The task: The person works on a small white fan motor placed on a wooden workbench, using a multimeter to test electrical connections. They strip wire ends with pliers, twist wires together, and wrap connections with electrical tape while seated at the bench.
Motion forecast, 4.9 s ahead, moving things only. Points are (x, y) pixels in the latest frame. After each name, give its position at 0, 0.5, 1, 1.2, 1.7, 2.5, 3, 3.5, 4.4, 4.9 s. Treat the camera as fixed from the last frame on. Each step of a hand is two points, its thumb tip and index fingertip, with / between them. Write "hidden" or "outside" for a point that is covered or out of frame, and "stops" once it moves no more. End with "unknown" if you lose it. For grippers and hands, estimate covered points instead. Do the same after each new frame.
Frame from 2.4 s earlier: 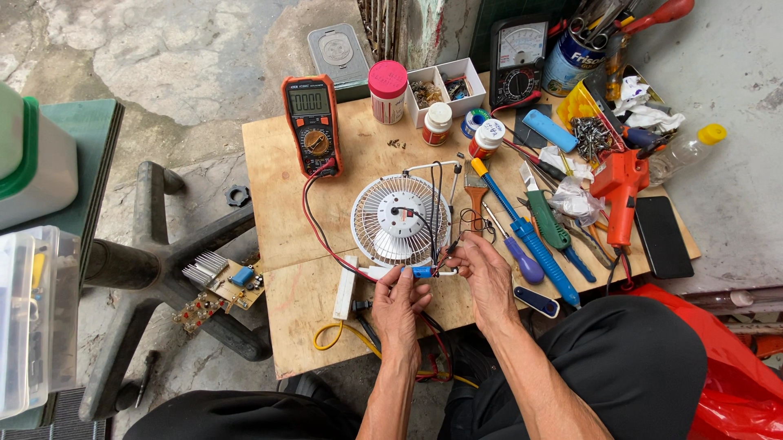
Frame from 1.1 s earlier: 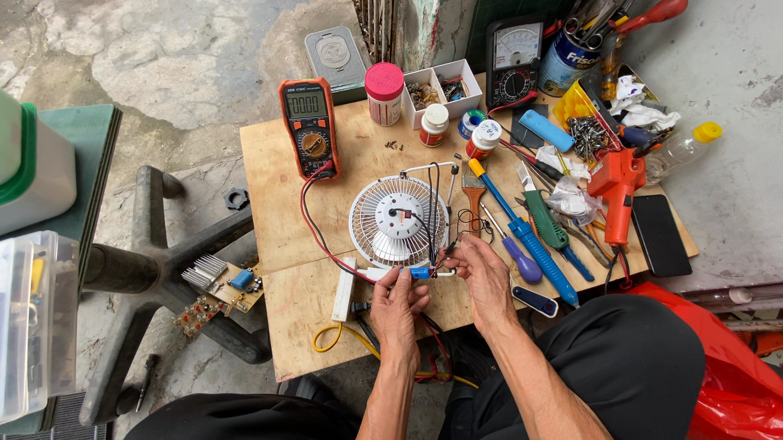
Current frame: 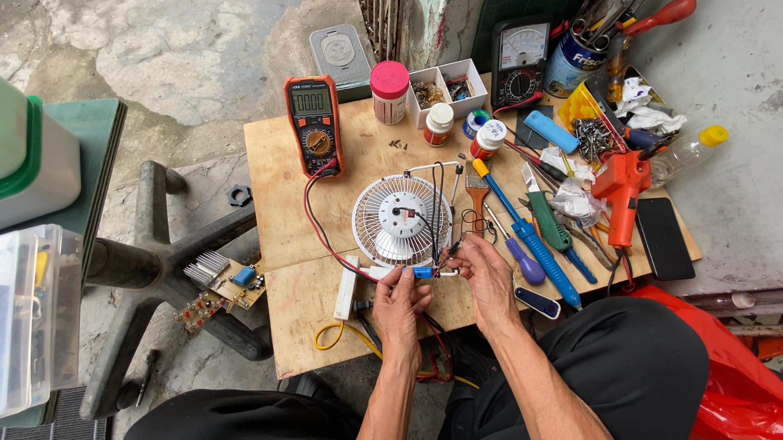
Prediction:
blue connector on red cable: (422, 273) (423, 272) (422, 272) (422, 271) (412, 274) (422, 271) (423, 270) (424, 270) (430, 266) (446, 268)
black fan cable with plug: (454, 249) (454, 249) (453, 250) (448, 251) (437, 253) (439, 260) (462, 262) (455, 257) stops
left hand: (407, 271)/(404, 270) (407, 272)/(404, 270) (406, 272)/(404, 271) (408, 272)/(404, 270) (397, 274)/(404, 272) (414, 269)/(420, 274) (416, 271)/(421, 277) (417, 269)/(421, 275) (422, 259)/(425, 249) (458, 271)/(449, 245)
right hand: (467, 244)/(463, 235) (467, 245)/(462, 235) (484, 261)/(475, 253) (431, 276)/(427, 268) (424, 279)/(421, 272) (433, 263)/(432, 262) (493, 247)/(474, 256) (457, 249)/(457, 253) (468, 247)/(458, 250) (469, 251)/(464, 247)

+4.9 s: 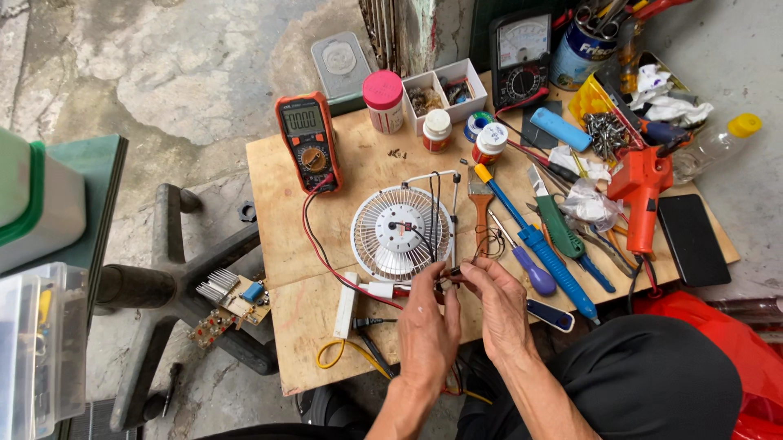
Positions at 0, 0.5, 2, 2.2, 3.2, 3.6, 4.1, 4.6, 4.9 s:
blue connector on red cable: (438, 288) hidden hidden hidden hidden (471, 302) (453, 298) (443, 302) (458, 291)
black fan cable with plug: (455, 271) (447, 273) (455, 281) (454, 280) (470, 297) (483, 281) (471, 281) (466, 284) (481, 274)
white power strip with charger: (346, 306) (346, 306) (346, 306) (346, 306) (346, 306) (351, 304) (317, 326) (290, 274) (294, 264)
left hand: (451, 291)/(441, 264) (437, 283)/(438, 276) (453, 292)/(455, 296) (453, 291)/(456, 294) (472, 306)/(474, 306) (364, 324)/(340, 309) (327, 340)/(310, 345) (293, 287)/(281, 286) (296, 272)/(285, 268)
right hand: (465, 267)/(460, 263) (456, 272)/(449, 265) (461, 273)/(459, 274) (461, 273)/(459, 270) (474, 287)/(470, 289) (490, 274)/(486, 275) (481, 272)/(476, 273) (478, 276)/(475, 275) (493, 269)/(489, 268)

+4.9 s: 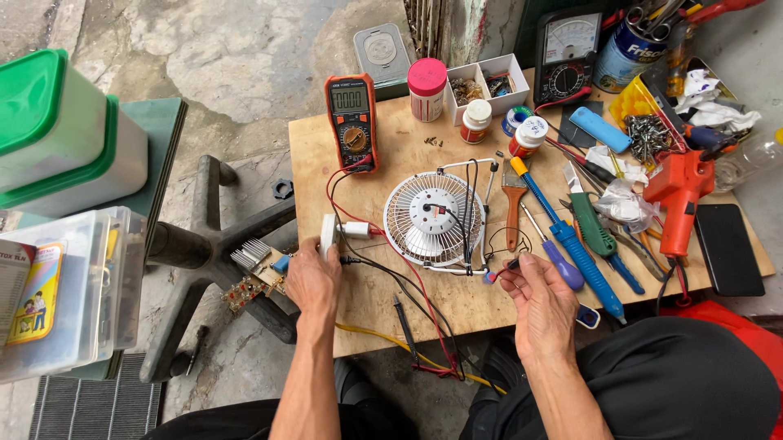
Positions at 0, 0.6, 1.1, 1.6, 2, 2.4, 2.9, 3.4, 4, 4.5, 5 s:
blue connector on red cable: (488, 277) (477, 316) (471, 318) (475, 310) (472, 312) (470, 314) (473, 314) (476, 314) (463, 321) (456, 320) (453, 321)
black fan cable with plug: (513, 263) (487, 269) (492, 270) (497, 272) (494, 275) (491, 276) (493, 279) (493, 280) (486, 288) (481, 293) (481, 293)
white power strip with charger: (328, 240) (331, 258) stops
left hand: (331, 247)/(320, 242) (481, 290)/(483, 284) (479, 282)/(488, 281) (491, 285)/(488, 279) (493, 283)/(488, 277) (490, 279)/(488, 278) (490, 283)/(490, 288) (489, 288)/(488, 293) (466, 285)/(471, 288) (454, 284)/(462, 287) (451, 284)/(456, 287)
right hand: (526, 258)/(522, 258) (497, 264)/(496, 260) (497, 260)/(492, 261) (502, 264)/(500, 264) (498, 265)/(495, 265) (498, 268)/(494, 267) (501, 270)/(497, 273) (503, 269)/(499, 274) (535, 254)/(540, 245) (444, 202)/(477, 165) (441, 204)/(473, 159)

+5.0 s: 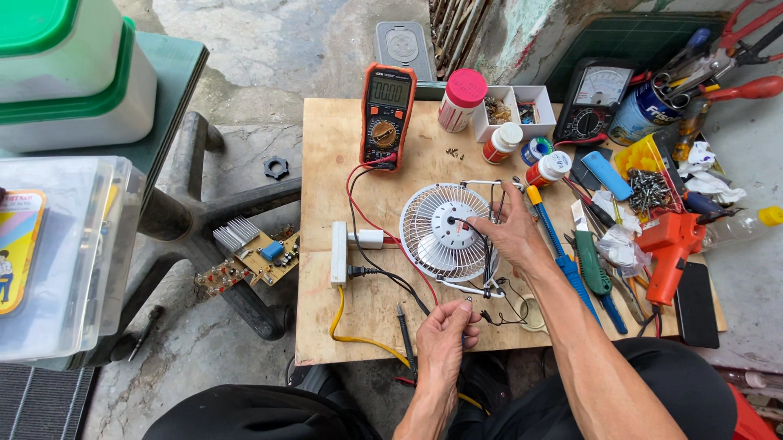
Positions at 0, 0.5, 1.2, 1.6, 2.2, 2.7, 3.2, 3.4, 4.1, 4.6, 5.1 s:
blue connector on red cable: (464, 341) (456, 344) (474, 357) (443, 343) (451, 345) (484, 347) (478, 345) stops
black fan cable with plug: (486, 315) (486, 315) (477, 343) (472, 357) (467, 361) (506, 330) (501, 328) stops
left hand: (467, 303)/(470, 306) (460, 308)/(460, 306) (478, 313)/(474, 310) (447, 304)/(443, 300) (462, 319)/(459, 317) (498, 339)/(495, 338) (493, 335)/(490, 333) (495, 337)/(493, 334) (492, 338)/(488, 330) (488, 337)/(483, 329) (483, 334)/(490, 343)
right hand: (468, 220)/(503, 181) (487, 213)/(515, 181) (517, 317)/(512, 338) (485, 343)/(482, 349) (475, 353)/(473, 359) (520, 325)/(512, 326) (513, 325)/(509, 319) (513, 323)/(513, 308) stops

